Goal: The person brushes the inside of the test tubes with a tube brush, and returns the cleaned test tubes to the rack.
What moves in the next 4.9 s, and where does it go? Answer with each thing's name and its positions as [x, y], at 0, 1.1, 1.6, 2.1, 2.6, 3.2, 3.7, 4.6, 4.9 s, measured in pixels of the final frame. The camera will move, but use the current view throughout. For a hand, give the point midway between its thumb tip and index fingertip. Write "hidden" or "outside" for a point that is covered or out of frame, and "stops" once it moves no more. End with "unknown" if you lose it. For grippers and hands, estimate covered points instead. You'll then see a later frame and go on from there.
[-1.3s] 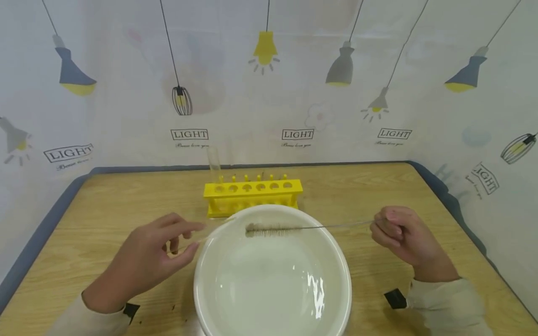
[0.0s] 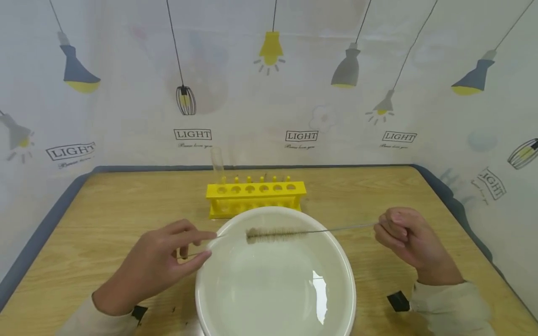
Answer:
clear glass test tube: [204, 245] [205, 247] [205, 243] [215, 247] [225, 252] [237, 261] [244, 260] stops
wire-handled tube brush: [315, 231] [292, 230] [282, 230] [265, 242] [263, 250] [260, 259] [259, 261] [260, 259] [261, 256]
left hand: [215, 243] [215, 245] [216, 243] [230, 246] [234, 250] [245, 257] [255, 258] stops
right hand: [390, 220] [358, 230] [346, 231] [330, 242] [324, 249] [318, 259] [322, 267] [331, 263] [334, 258]

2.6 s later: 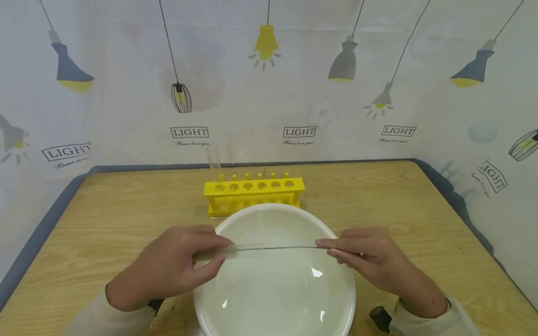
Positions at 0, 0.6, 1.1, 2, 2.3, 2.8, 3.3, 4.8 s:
clear glass test tube: [222, 250] [234, 259] [241, 258] [245, 259] [244, 257] [241, 252] [232, 245] [212, 251]
wire-handled tube brush: [261, 247] [258, 256] [257, 258] [258, 257] [259, 254] [263, 249] [267, 243] [266, 248]
left hand: [231, 248] [243, 255] [252, 256] [253, 256] [253, 254] [249, 250] [241, 244] [221, 248]
right hand: [322, 246] [317, 256] [321, 264] [329, 260] [333, 255] [337, 248] [344, 241] [336, 248]

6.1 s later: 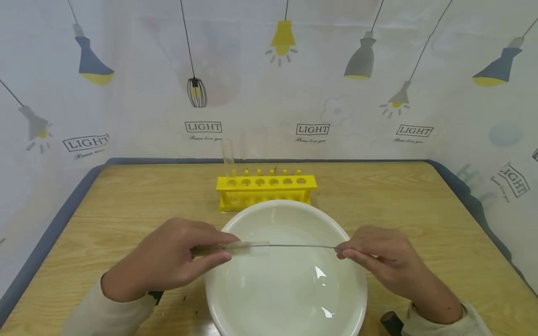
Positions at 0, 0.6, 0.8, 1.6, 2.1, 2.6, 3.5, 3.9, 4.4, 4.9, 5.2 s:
clear glass test tube: [226, 248] [232, 255] [236, 261] [250, 259] [252, 257] [246, 249] [228, 241] [220, 242] [212, 248] stops
wire-handled tube brush: [271, 245] [267, 252] [264, 258] [261, 259] [263, 254] [274, 248] [281, 240] [280, 240] [271, 248] [268, 249] [265, 247]
left hand: [237, 245] [243, 253] [247, 259] [260, 257] [260, 252] [253, 246] [236, 239] [230, 240] [225, 248] stops
right hand: [341, 251] [334, 257] [328, 262] [323, 273] [334, 267] [346, 253] [358, 242] [357, 240] [340, 247] stops

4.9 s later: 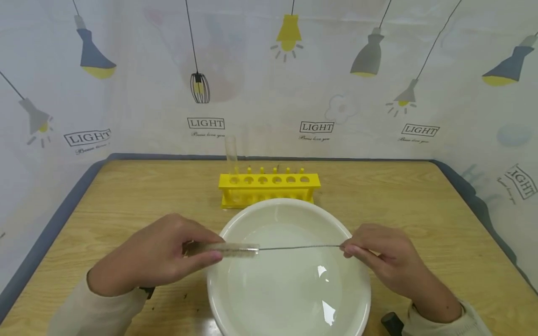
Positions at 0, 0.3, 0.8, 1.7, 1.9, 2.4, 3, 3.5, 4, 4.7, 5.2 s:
clear glass test tube: [215, 249] [215, 249] [218, 251] [239, 271] [244, 274] [254, 273] [245, 262] [234, 258] [218, 255] [204, 254] [196, 253]
wire-handled tube brush: [272, 248] [269, 247] [267, 249] [264, 266] [262, 269] [266, 267] [272, 260] [278, 258] [281, 255] [290, 250] [295, 247]
left hand: [229, 250] [230, 249] [230, 254] [251, 268] [257, 273] [264, 268] [254, 259] [242, 258] [230, 254] [216, 251] [208, 250]
right hand: [342, 247] [342, 250] [338, 256] [329, 271] [326, 280] [341, 276] [349, 265] [357, 260] [361, 255] [375, 247] [383, 245]

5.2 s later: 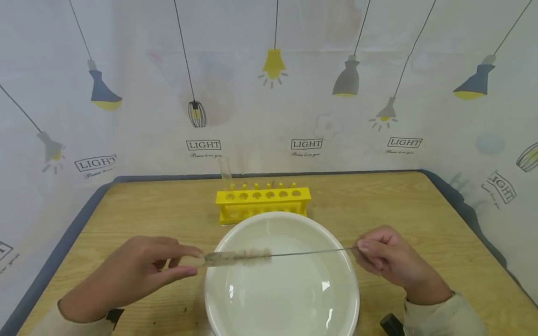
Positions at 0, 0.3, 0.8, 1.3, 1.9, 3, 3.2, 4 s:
clear glass test tube: [192, 261] [186, 261] [169, 250] [179, 185] [215, 141] [232, 158] [233, 164] [232, 184]
wire-handled tube brush: [286, 254] [289, 251] [302, 238] [299, 254] [299, 268] [297, 268] [295, 269] [293, 270]
left hand: [203, 258] [198, 258] [182, 247] [187, 187] [228, 143] [244, 161] [246, 165] [247, 179]
right hand: [367, 248] [368, 244] [376, 239] [365, 243] [358, 248] [353, 251] [352, 251] [349, 252]

